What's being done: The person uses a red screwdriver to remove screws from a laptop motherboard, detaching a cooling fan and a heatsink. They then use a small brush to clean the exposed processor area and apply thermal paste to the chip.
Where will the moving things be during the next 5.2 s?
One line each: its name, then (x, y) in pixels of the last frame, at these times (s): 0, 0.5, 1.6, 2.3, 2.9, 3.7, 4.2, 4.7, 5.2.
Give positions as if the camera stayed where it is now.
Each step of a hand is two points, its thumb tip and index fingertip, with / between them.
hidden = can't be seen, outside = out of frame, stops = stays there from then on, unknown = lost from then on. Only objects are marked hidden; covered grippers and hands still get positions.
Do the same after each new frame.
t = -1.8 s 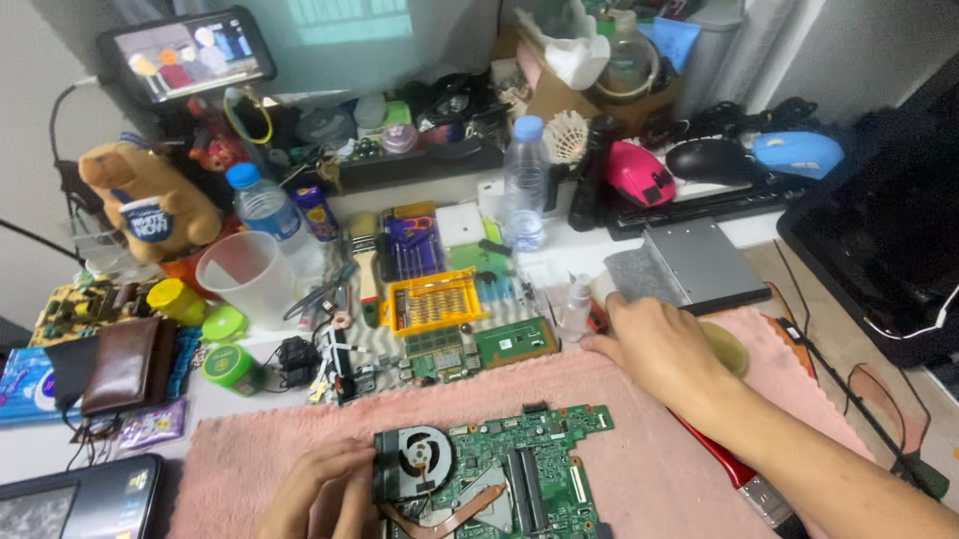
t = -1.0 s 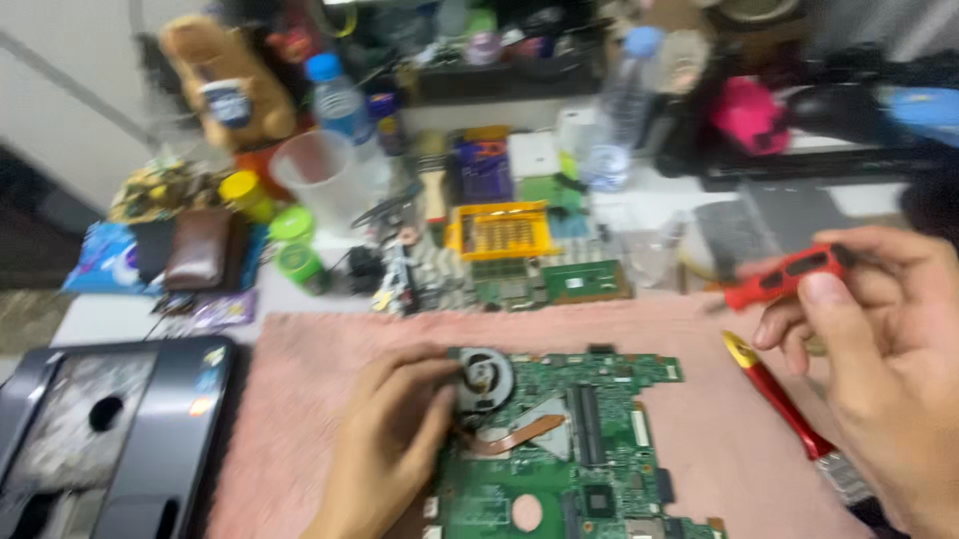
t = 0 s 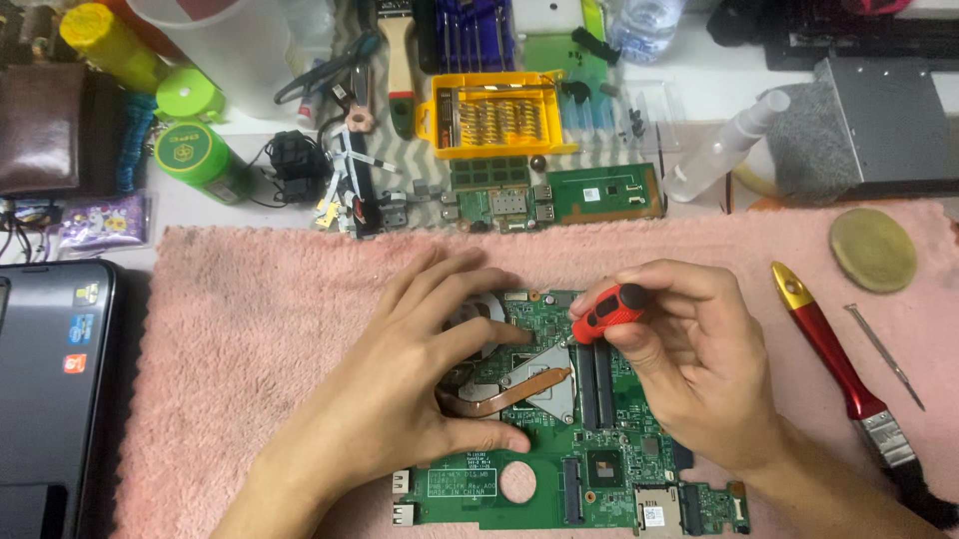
red and black screwdriver: (602, 314) (591, 338) (598, 338) (597, 321) (595, 338) (596, 342) (592, 333) (593, 325) (600, 330)
left hand: (530, 461)/(528, 347) (527, 467)/(528, 354) (529, 449)/(516, 363) (524, 460)/(498, 365) (526, 459)/(496, 375) (527, 457)/(484, 387) (526, 458)/(483, 388) (528, 457)/(483, 386) (526, 458)/(496, 362)
right hand: (618, 335)/(633, 284) (587, 361)/(622, 314) (584, 348)/(621, 312) (622, 331)/(619, 284) (591, 379)/(619, 305) (597, 365)/(620, 328) (590, 348)/(612, 318) (622, 360)/(612, 289) (597, 341)/(618, 303)

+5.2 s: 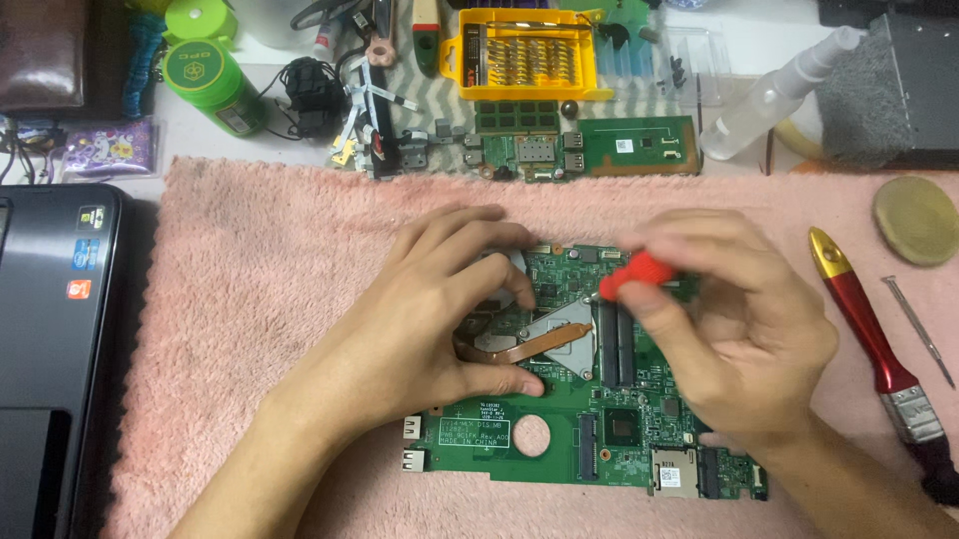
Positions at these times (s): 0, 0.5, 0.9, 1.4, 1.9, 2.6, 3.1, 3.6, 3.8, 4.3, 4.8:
red and black screwdriver: (631, 275) (628, 272) (630, 279) (623, 272) (602, 323) (545, 318) (542, 327) (530, 330) (536, 316) (537, 311) (559, 303)
left hand: (542, 406)/(515, 309) (544, 404)/(536, 306) (541, 404)/(535, 305) (545, 403)/(536, 309) (535, 381)/(534, 316) (526, 390)/(507, 330) (525, 390)/(503, 336) (523, 385)/(502, 339) (525, 391)/(495, 334) (527, 389)/(498, 335) (534, 379)/(519, 317)
right hand: (626, 288)/(654, 245) (654, 283)/(640, 228) (621, 323)/(649, 237) (646, 288)/(639, 242) (609, 336)/(641, 299) (559, 324)/(565, 282) (551, 342)/(569, 295) (546, 359)/(552, 292) (565, 311)/(547, 259) (574, 303)/(555, 272) (557, 318)/(549, 259)

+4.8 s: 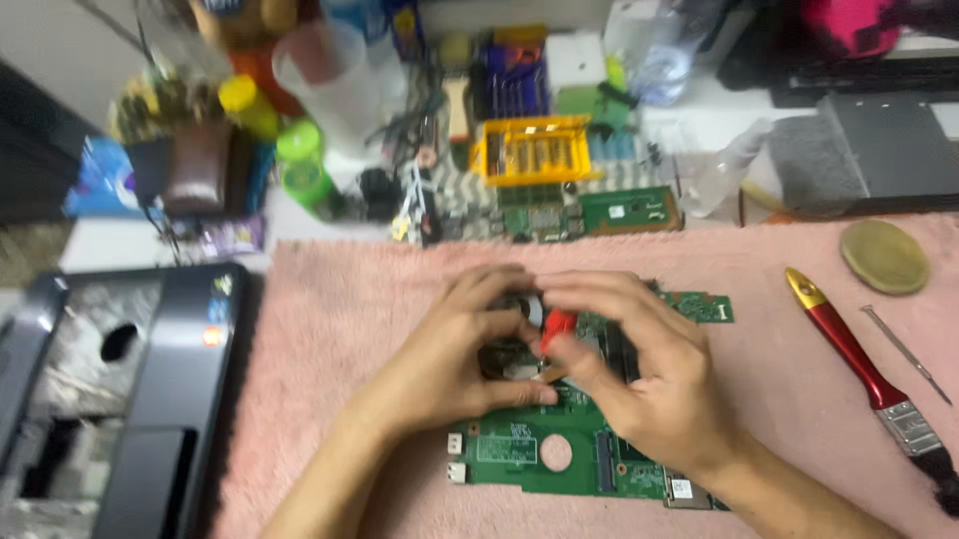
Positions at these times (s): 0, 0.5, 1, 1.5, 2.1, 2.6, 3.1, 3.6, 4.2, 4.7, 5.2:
red and black screwdriver: (556, 331) (561, 350) (550, 355) (560, 351) (547, 350) (553, 336) (556, 351) (564, 352) (550, 360) stops
left hand: (551, 403)/(537, 355) (553, 381)/(561, 342) (552, 379)/(556, 346) (549, 376)/(560, 344) (545, 383)/(536, 366) (543, 375)/(544, 365) (543, 378)/(535, 361) (546, 374)/(541, 361) (539, 377)/(527, 356) (515, 407)/(528, 302) (490, 397)/(513, 289)
right hand: (555, 341)/(546, 301) (547, 365)/(553, 333) (548, 356)/(534, 337) (544, 356)/(539, 332) (555, 348)/(544, 318) (571, 336)/(553, 294) (551, 360)/(543, 325) (550, 366)/(549, 332) (563, 353)/(538, 331) (561, 370)/(549, 334) (564, 354)/(544, 318)

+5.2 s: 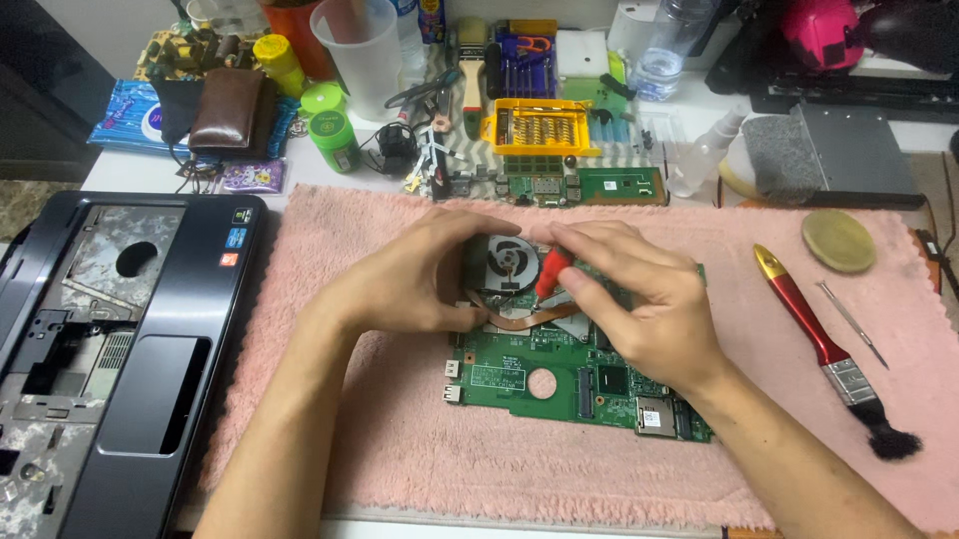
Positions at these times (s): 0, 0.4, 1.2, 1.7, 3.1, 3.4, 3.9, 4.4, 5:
red and black screwdriver: (550, 274) (548, 273) (545, 280) (545, 277) (546, 291) (549, 290) (549, 279) (527, 391) (616, 320)
left hand: (485, 322)/(514, 229) (473, 318)/(508, 233) (470, 306)/(493, 238) (454, 298)/(488, 213) (451, 304)/(482, 221) (451, 303)/(477, 217) (452, 305)/(476, 215) (450, 301)/(477, 215) (454, 311)/(479, 224)
right hand: (560, 272)/(547, 234) (571, 272)/(564, 226) (549, 283)/(542, 253) (562, 277)/(537, 242) (537, 302)/(543, 265) (540, 304)/(547, 265) (566, 277)/(546, 245) (547, 439)/(512, 447) (628, 334)/(625, 300)

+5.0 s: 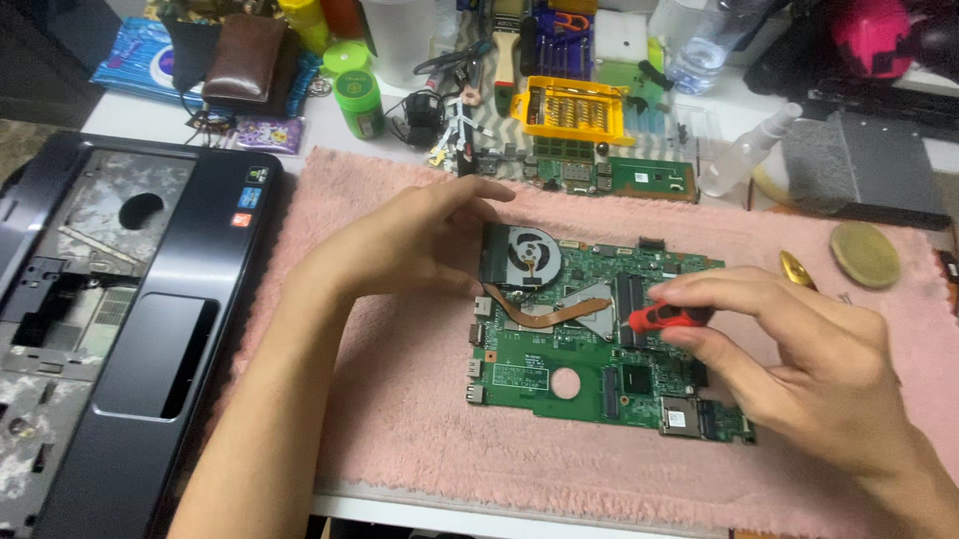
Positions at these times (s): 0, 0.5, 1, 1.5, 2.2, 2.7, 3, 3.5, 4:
red and black screwdriver: (659, 317) (644, 321) (641, 322) (635, 323) hidden hidden hidden (618, 283) hidden
right hand: (670, 332)/(672, 298) (651, 328)/(646, 299) (648, 330)/(645, 300) (637, 351)/(640, 310) (607, 336)/(658, 322) (612, 343)/(623, 324) (640, 330)/(642, 343) (636, 356)/(614, 339) (617, 344)/(635, 327)

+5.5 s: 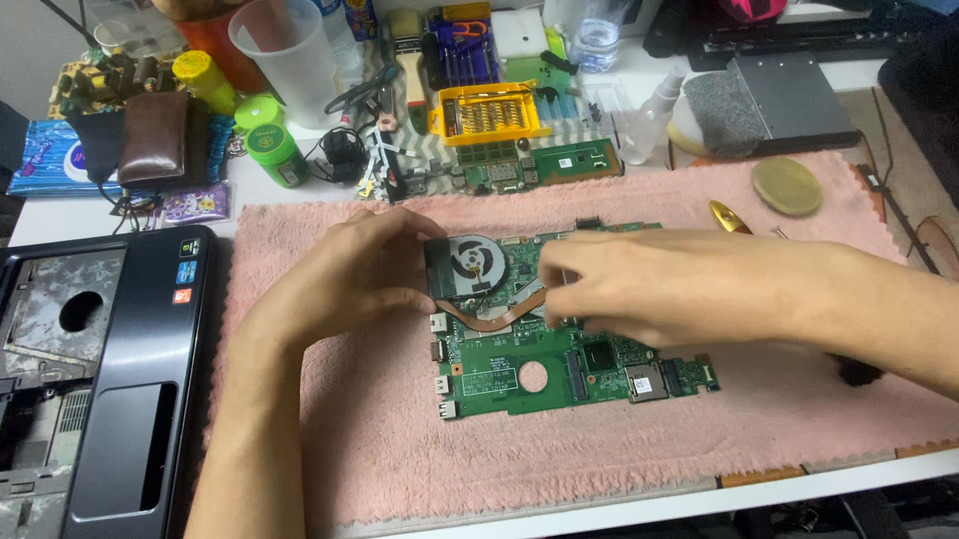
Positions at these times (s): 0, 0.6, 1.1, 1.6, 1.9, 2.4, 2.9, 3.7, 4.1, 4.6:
left hand: (442, 316)/(449, 235) (441, 315)/(450, 227) (465, 312)/(467, 226) (470, 307)/(474, 228) (463, 307)/(476, 221) (463, 310)/(473, 223) (467, 313)/(482, 224) (487, 347)/(480, 219) (503, 353)/(496, 171) (491, 346)/(496, 178)
right hand: (594, 329)/(561, 318) (585, 311)/(596, 310) (498, 290)/(495, 289) (480, 289)/(477, 293) (471, 290)/(479, 289) (466, 295)/(478, 288) (448, 301)/(457, 272) (449, 311)/(469, 279) (481, 304)/(454, 287) (486, 297)/(473, 294)

